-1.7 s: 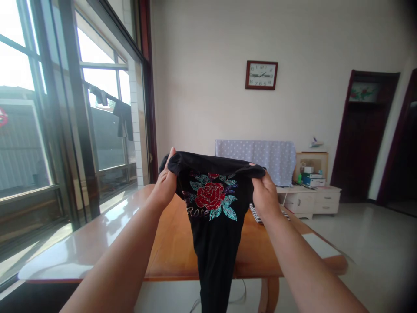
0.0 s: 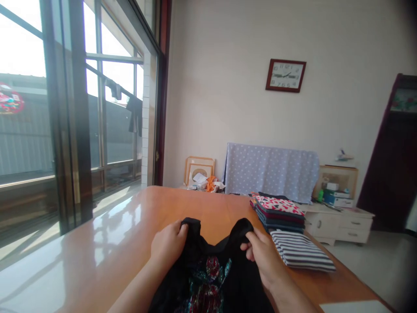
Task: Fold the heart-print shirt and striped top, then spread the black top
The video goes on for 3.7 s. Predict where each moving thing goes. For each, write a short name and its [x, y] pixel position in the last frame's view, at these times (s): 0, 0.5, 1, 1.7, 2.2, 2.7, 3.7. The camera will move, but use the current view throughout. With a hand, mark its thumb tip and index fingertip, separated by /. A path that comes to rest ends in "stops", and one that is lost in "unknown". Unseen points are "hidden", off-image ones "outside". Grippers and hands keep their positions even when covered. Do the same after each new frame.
black top with rose design: [210, 291] [203, 255] [204, 241] [204, 257] [203, 264] stops
left hand: [187, 225]/[185, 238] [185, 188]/[185, 180] [179, 215]/[176, 210] [150, 248]/[150, 246] [127, 270]/[130, 264] [106, 284]/[107, 284] [164, 306]/[168, 286]
right hand: [245, 230]/[241, 235] [231, 193]/[229, 188] [232, 220]/[230, 216] [255, 270]/[253, 263] [277, 289]/[276, 285] [298, 303]/[295, 299] outside

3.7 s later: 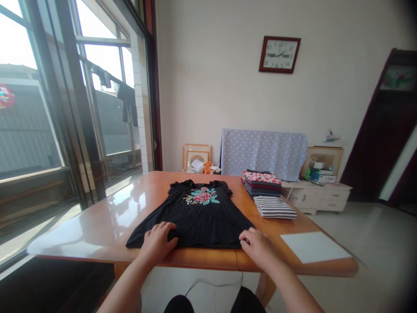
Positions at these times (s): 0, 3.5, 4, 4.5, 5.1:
right hand: [246, 242]/[242, 242] [234, 179]/[233, 178] [229, 171]/[227, 169] [224, 177]/[226, 174] [214, 186]/[212, 186]

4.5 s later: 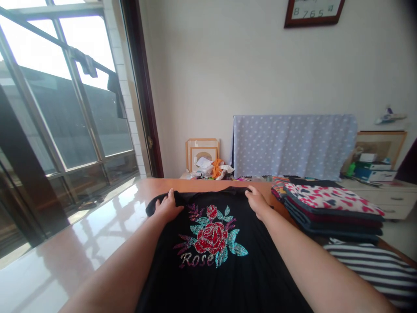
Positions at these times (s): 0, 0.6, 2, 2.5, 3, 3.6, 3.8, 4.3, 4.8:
black top with rose design: [212, 271] [211, 277] [210, 274] [212, 276] [207, 275] [205, 282] [203, 288] outside outside
left hand: [182, 206]/[173, 190] [143, 206]/[141, 209] [185, 210]/[185, 208] [164, 201]/[163, 196] [145, 228]/[143, 228] [141, 235]/[146, 232] [145, 249]/[150, 244] [144, 300]/[153, 279] unknown
right hand: [248, 191]/[249, 185] [232, 213]/[229, 211] [211, 240]/[213, 226] [210, 240]/[213, 225] unknown

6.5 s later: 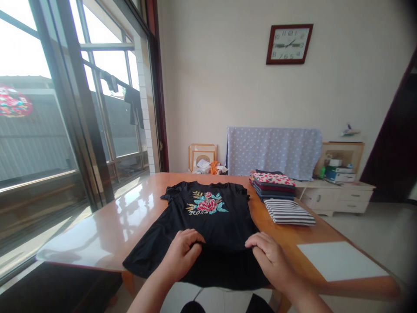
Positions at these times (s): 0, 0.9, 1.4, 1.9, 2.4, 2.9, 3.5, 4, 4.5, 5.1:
black top with rose design: [206, 228] [205, 231] [206, 231] [206, 235] [208, 237] [202, 239] [203, 238] stops
left hand: [198, 246]/[204, 249] [216, 251]/[216, 248] [217, 259]/[216, 245] [189, 241]/[193, 236] [152, 267]/[159, 255] [138, 247]/[140, 249] [131, 252]/[130, 254] [118, 256]/[117, 250] [180, 247]/[174, 235] [181, 247]/[173, 233]
right hand: [258, 250]/[250, 251] [272, 245]/[276, 250] [289, 246]/[291, 250] [266, 254]/[269, 259] [212, 278]/[211, 272] [202, 272]/[204, 283] [198, 282]/[192, 284] [197, 287]/[190, 285] [199, 294]/[194, 286] [289, 257]/[299, 267]

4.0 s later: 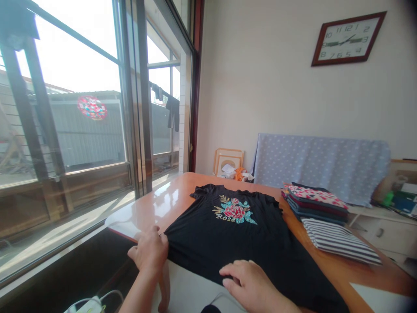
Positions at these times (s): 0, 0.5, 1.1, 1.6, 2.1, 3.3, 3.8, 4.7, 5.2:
black top with rose design: [233, 237] [236, 236] [234, 237] [234, 237] [234, 236] [235, 221] [228, 225] [231, 224] hidden
left hand: [160, 234]/[159, 230] [210, 241]/[204, 229] [210, 241]/[203, 228] [203, 248]/[207, 235] [207, 235]/[199, 224] [251, 200]/[250, 201] [254, 206]/[250, 201] stops
right hand: [228, 283]/[220, 279] [231, 290]/[225, 281] [338, 286]/[352, 303] [352, 306]/[355, 306] [314, 273]/[313, 274] [275, 204]/[272, 204] [273, 200]/[273, 198] [265, 204]/[263, 200] unknown

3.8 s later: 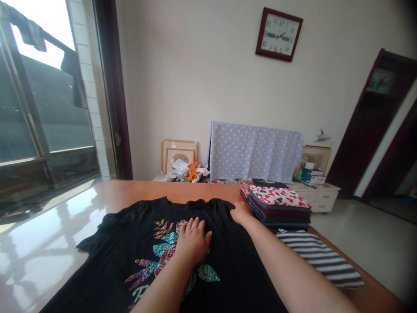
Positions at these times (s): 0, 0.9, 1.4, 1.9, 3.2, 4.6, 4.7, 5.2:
black top with rose design: [171, 280] [174, 285] hidden hidden [173, 286] stops
right hand: [234, 211]/[234, 207] [225, 224]/[223, 218] unknown

